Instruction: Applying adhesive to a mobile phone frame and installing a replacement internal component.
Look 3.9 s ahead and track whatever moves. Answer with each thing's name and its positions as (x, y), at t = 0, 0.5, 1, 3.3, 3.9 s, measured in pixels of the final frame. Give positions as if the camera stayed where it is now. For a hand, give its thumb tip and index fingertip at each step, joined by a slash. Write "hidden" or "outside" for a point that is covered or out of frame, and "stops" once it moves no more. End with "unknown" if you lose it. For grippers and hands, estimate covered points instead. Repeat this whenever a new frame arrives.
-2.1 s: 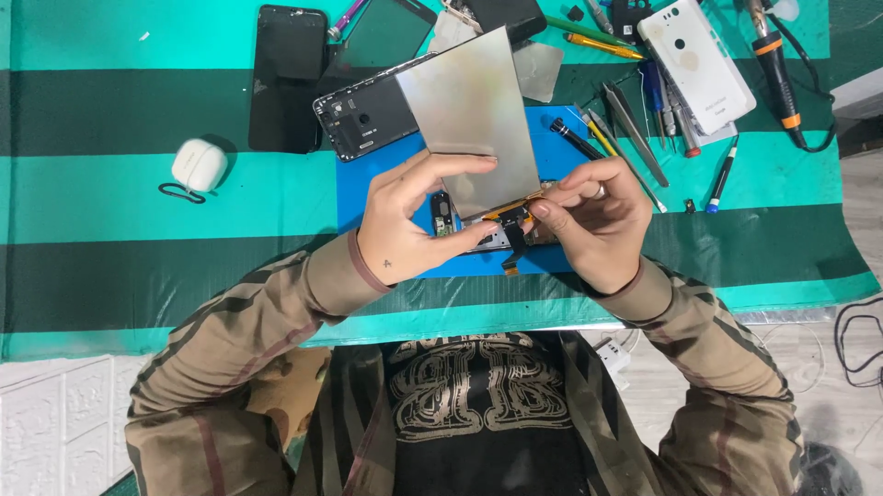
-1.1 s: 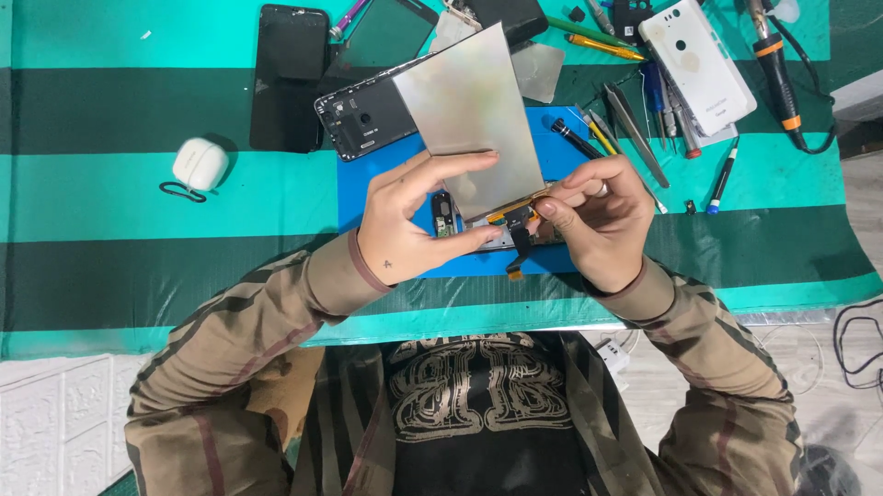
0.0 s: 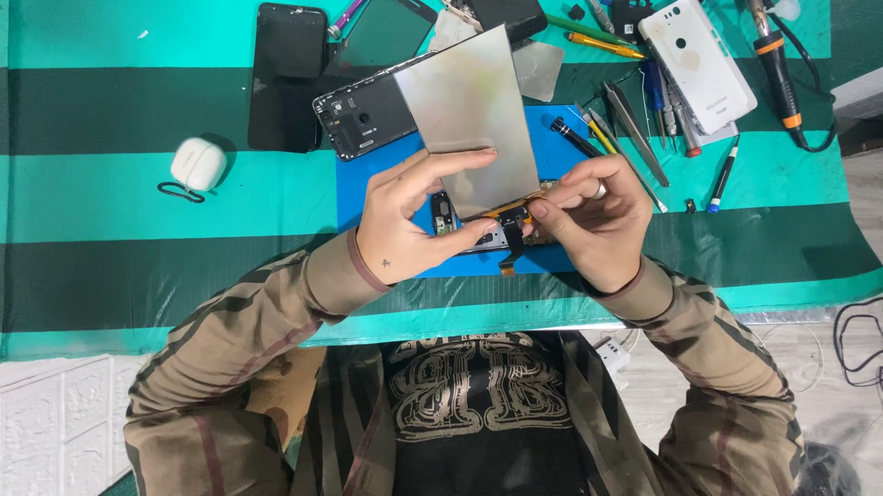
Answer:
silver display panel: (469, 121) (469, 122) (469, 121) (446, 102) (462, 120)
white glue bottle: hidden hidden hidden (843, 17) (610, 159)
left hand: (494, 218)/(493, 153) (493, 216)/(492, 153) (492, 216)/(490, 154) (446, 153)/(371, 62) (460, 167)/(394, 75)
right hand: (534, 203)/(566, 180) (533, 205)/(568, 180) (532, 206)/(562, 177) (864, 3)/(809, 33) (622, 164)/(624, 138)

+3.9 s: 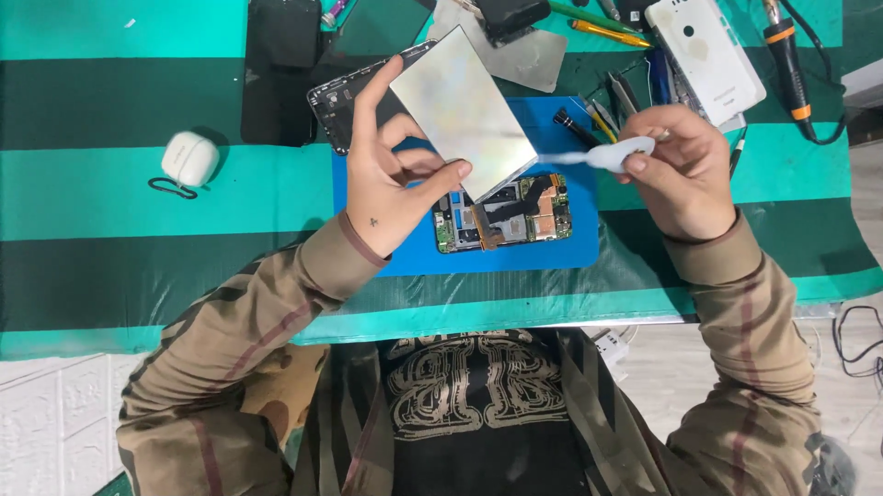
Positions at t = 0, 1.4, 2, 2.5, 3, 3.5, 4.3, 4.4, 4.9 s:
silver display panel: (464, 114) (479, 133) stops
white glue bottle: (615, 154) (603, 168) (604, 170) (604, 169) (604, 167) (603, 168) (603, 171) (605, 170) (612, 163)
left hand: (460, 162)/(392, 67) (475, 178)/(416, 84) stops
right hand: (628, 159)/(631, 132) (613, 163)/(615, 136) (612, 164)/(614, 139) (612, 162)/(612, 141) (612, 161)/(612, 141) (610, 162)/(610, 142) (605, 170)/(610, 140) (605, 168)/(612, 140) (619, 159)/(624, 138)

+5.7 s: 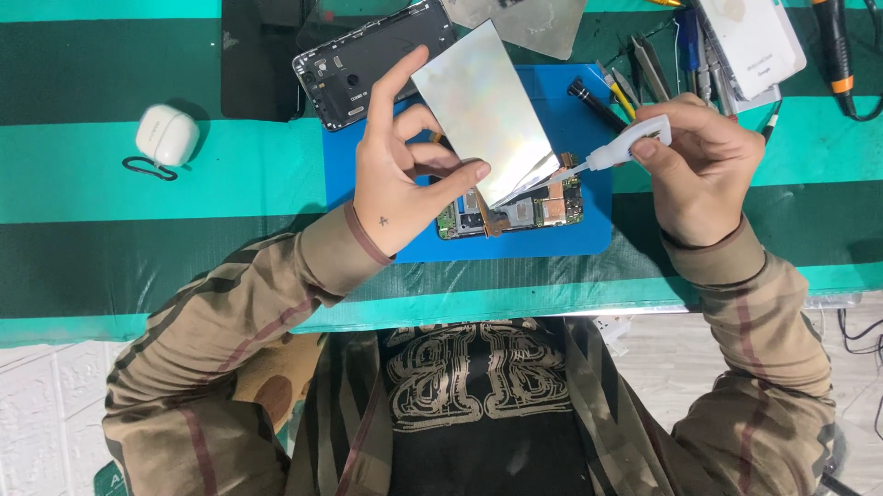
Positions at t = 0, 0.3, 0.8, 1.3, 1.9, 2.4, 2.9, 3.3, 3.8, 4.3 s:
white glue bottle: (628, 145) (627, 145) (626, 146) (635, 141) (646, 135) (659, 126) (670, 121) (664, 121) (671, 119) (666, 125)
right hand: (633, 141)/(642, 116) (632, 142)/(641, 116) (630, 141)/(640, 118) (639, 137)/(648, 113) (652, 130)/(661, 105) (667, 123)/(676, 97) (683, 117)/(689, 92) (675, 116)/(687, 91) (682, 112)/(693, 89) (677, 120)/(687, 95)

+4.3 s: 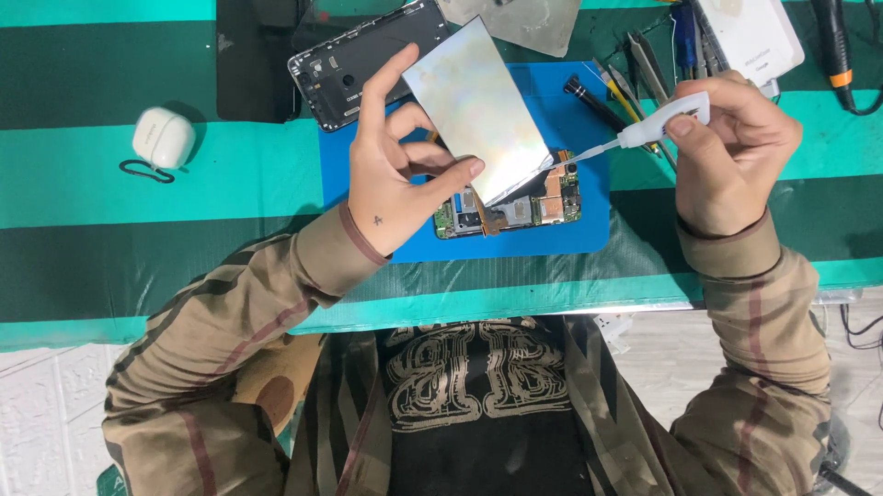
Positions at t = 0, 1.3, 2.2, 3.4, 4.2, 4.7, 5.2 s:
silver display panel: (477, 112) (477, 112) (478, 110) (473, 99) (467, 93) (440, 71) (435, 72)
left hand: (475, 160)/(408, 56) (475, 159)/(408, 57) (474, 160)/(407, 57) (470, 148)/(399, 48) (464, 141)/(392, 41) (437, 118)/(356, 26) (435, 117)/(349, 24)
right hand: (673, 117)/(683, 91) (681, 112)/(690, 88) (695, 110)/(697, 86) unknown

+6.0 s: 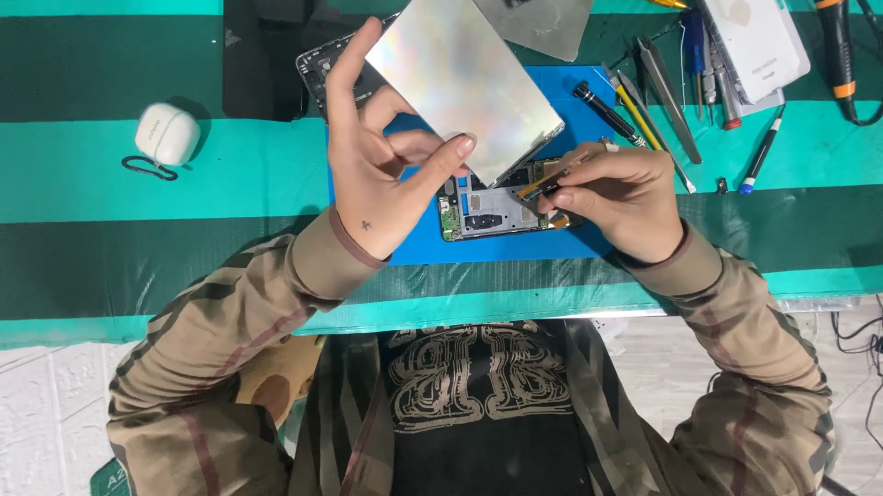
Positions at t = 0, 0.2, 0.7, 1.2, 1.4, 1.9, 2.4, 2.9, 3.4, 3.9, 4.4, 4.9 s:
left hand: (462, 141)/(371, 40) (464, 146)/(375, 45) (470, 153)/(376, 46) (471, 153)/(380, 46) (471, 154)/(381, 48) (472, 154)/(384, 48) (474, 154)/(379, 44) (475, 157)/(385, 49) stops
right hand: (554, 200)/(555, 190) (552, 196)/(558, 192) (548, 191)/(556, 189) (548, 186)/(558, 185) (546, 187)/(556, 188) (546, 187)/(556, 185) (542, 189)/(552, 189) (541, 188)/(561, 188) (544, 188)/(582, 175) (545, 191)/(572, 158) stops

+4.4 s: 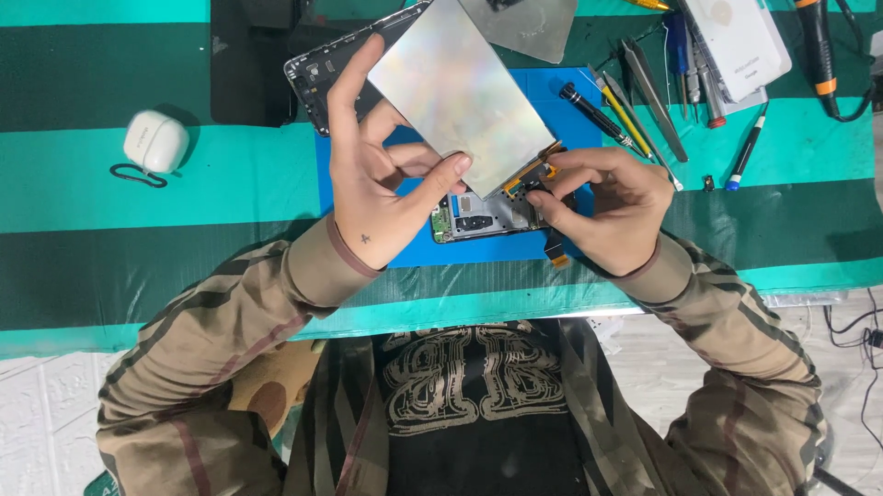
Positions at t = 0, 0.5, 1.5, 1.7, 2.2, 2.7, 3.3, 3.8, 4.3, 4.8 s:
right hand: (532, 193)/(557, 161) (531, 192)/(554, 156) (529, 189)/(549, 151) (529, 191)/(554, 156) (528, 192)/(537, 184) (527, 190)/(537, 186) (539, 188)/(598, 171) (539, 184)/(545, 175) (537, 185)/(542, 182) (536, 185)/(548, 188)

